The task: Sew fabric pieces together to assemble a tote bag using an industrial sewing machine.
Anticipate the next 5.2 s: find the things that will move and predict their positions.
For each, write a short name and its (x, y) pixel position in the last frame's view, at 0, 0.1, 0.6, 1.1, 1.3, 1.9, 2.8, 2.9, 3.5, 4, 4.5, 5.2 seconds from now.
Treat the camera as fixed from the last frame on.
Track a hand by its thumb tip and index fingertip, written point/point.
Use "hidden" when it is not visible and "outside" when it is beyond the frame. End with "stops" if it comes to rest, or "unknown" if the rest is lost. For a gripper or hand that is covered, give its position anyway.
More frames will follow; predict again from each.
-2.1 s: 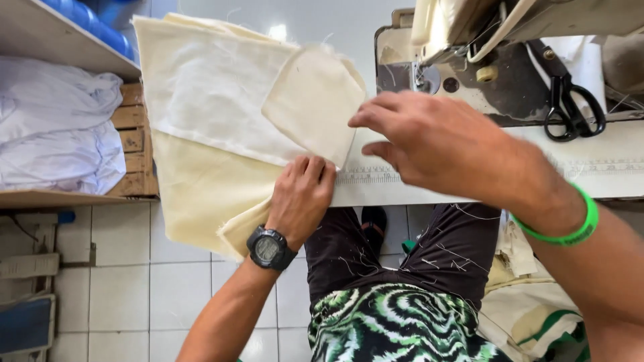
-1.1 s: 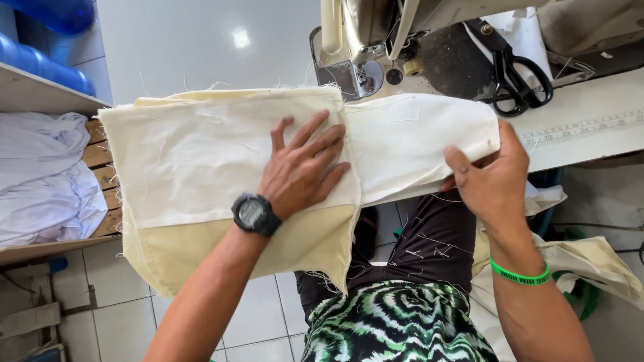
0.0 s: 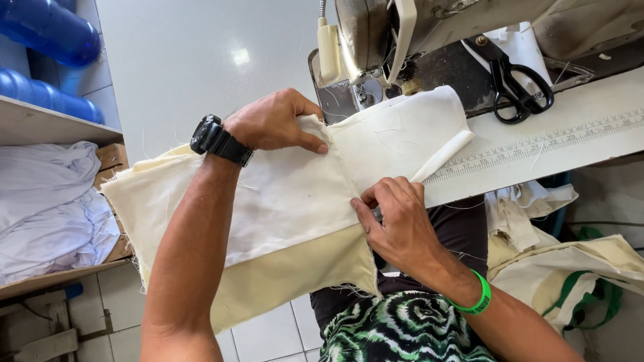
cream and white fabric bag piece: (277, 206) (278, 203) (284, 200) (287, 201) (282, 207) (283, 197) (267, 197) (265, 196) (262, 195) stops
left hand: (327, 153)/(324, 138) (331, 151)/(331, 138) (333, 136)/(319, 131) (336, 135)/(319, 133) (335, 143)/(317, 142) (341, 136)/(335, 112) (362, 196)/(344, 139) (360, 196)/(344, 140) (361, 194)/(344, 139) (361, 195)/(344, 136) (351, 178)/(338, 142) (355, 184)/(340, 158)
right hand: (352, 203)/(366, 205) (357, 201)/(368, 203) (359, 245)/(375, 230) (376, 224)/(377, 222) (362, 234)/(374, 241) (359, 208)/(361, 215) (452, 115)/(478, 104) (442, 104)/(471, 93) (434, 113)/(430, 114) (564, 170)/(570, 142) (455, 142)/(485, 126) (464, 152)/(477, 118)

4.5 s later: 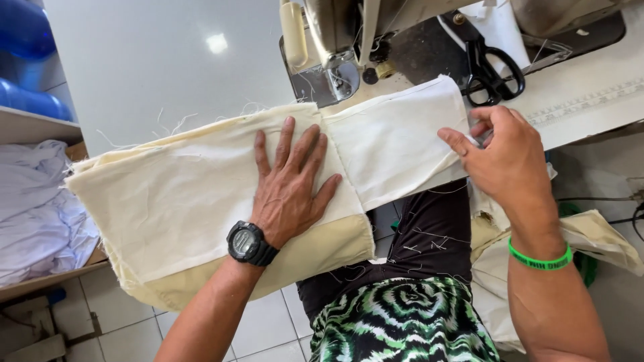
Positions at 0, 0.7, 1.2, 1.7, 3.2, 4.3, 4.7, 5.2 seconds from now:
left hand: (339, 176)/(324, 139) (344, 183)/(327, 156) (344, 183)/(326, 161) (335, 180)/(340, 149) (336, 175)/(347, 147) (330, 147)/(324, 146) (334, 148)/(325, 149) (333, 135)/(323, 139)
right hand: (445, 133)/(476, 116) (455, 145)/(467, 108) (449, 152)/(458, 139) (269, 233)/(265, 225) (356, 187)/(348, 169) (352, 188)/(347, 175) (351, 189)/(344, 173) (349, 182)/(356, 146)

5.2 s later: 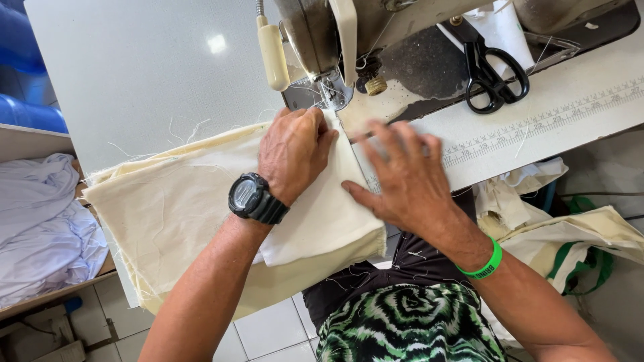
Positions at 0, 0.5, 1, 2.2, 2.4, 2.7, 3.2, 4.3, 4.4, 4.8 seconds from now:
left hand: (329, 132)/(319, 137) (334, 121)/(333, 125) (362, 213)/(355, 182) (340, 179)/(344, 168) (342, 182)/(339, 149) (338, 183)/(333, 142) (336, 179)/(319, 137) (313, 142)/(339, 122) (314, 133)/(334, 122) (318, 133)/(325, 132)
right hand: (347, 180)/(352, 143) (382, 218)/(386, 196) (377, 212)/(379, 192) (363, 186)/(373, 199) (359, 192)/(369, 198) (362, 182)/(368, 199) (353, 193)/(355, 193) (361, 205)/(372, 219) (361, 207)/(370, 221) (356, 195)/(365, 199)

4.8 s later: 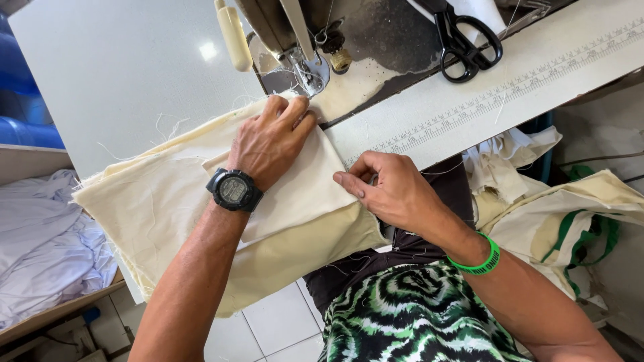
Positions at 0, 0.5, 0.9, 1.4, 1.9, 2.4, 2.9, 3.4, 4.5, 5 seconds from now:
cream and white fabric bag piece: (236, 203) (238, 204) (235, 210) (238, 214) (226, 245) (215, 241) (223, 215) (216, 215) (215, 215) (210, 226)
left hand: (300, 123)/(306, 121) (291, 119)/(294, 122) (268, 154)/(277, 145) (259, 158)/(267, 159) (285, 179)/(254, 202) (283, 156)/(269, 156) (309, 128)/(311, 98) (323, 153)/(304, 134) (321, 177)/(299, 139) (320, 179)/(299, 142)
right hand: (339, 180)/(350, 183) (337, 181)/(345, 184) (343, 198)/(355, 193) (339, 205)/(345, 196) (331, 211)/(339, 206) (325, 206)/(349, 209) (333, 194)/(341, 169) (329, 197)/(336, 174) (335, 188)/(337, 176) (324, 110)/(331, 108)

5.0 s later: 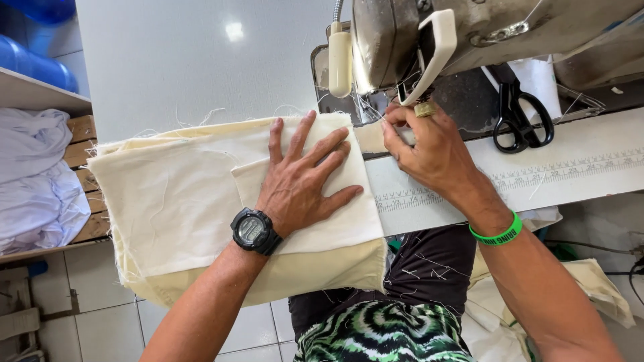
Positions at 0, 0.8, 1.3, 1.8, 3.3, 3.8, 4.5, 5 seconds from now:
cream and white fabric bag piece: (240, 208) (237, 214) (234, 219) (234, 217) (233, 213) (235, 214) (230, 221) (230, 214)
left hand: (360, 191)/(349, 149) (365, 168)/(364, 119) (361, 168)/(356, 119) (360, 167)/(346, 144) (353, 161)/(339, 156) (352, 163)/(364, 136) (349, 165)/(358, 140) (354, 160)/(355, 132)
right hand: (382, 126)/(388, 126) (378, 156)/(377, 153) (380, 78)/(389, 70) (566, 145)/(553, 104) (411, 177)/(404, 185) (410, 195)/(377, 171) unknown

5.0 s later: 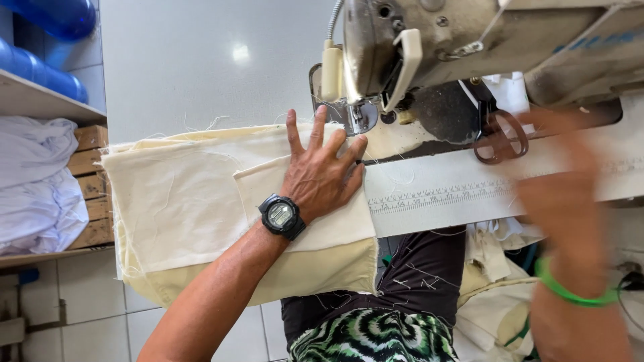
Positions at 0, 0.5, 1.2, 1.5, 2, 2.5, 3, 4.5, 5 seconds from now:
cream and white fabric bag piece: (241, 213) (255, 206) (256, 203) (262, 196) (273, 198) (273, 199) (271, 194) (261, 193) (261, 199)
left hand: (361, 166)/(362, 140) (352, 156)/(354, 146) (345, 143)/(343, 143) (351, 140)/(347, 137) (364, 135)/(359, 131) (359, 122)/(355, 118) (359, 120)/(357, 114) (366, 148)/(364, 135) (365, 149)/(366, 133)
right hand: (448, 175)/(452, 148) (360, 180)/(363, 165) (361, 178)/(364, 165) (364, 179)/(361, 165) (378, 172)/(376, 159) (379, 164)/(377, 153) (377, 161)/(373, 148) (378, 155)/(380, 128) (374, 162)/(377, 127)

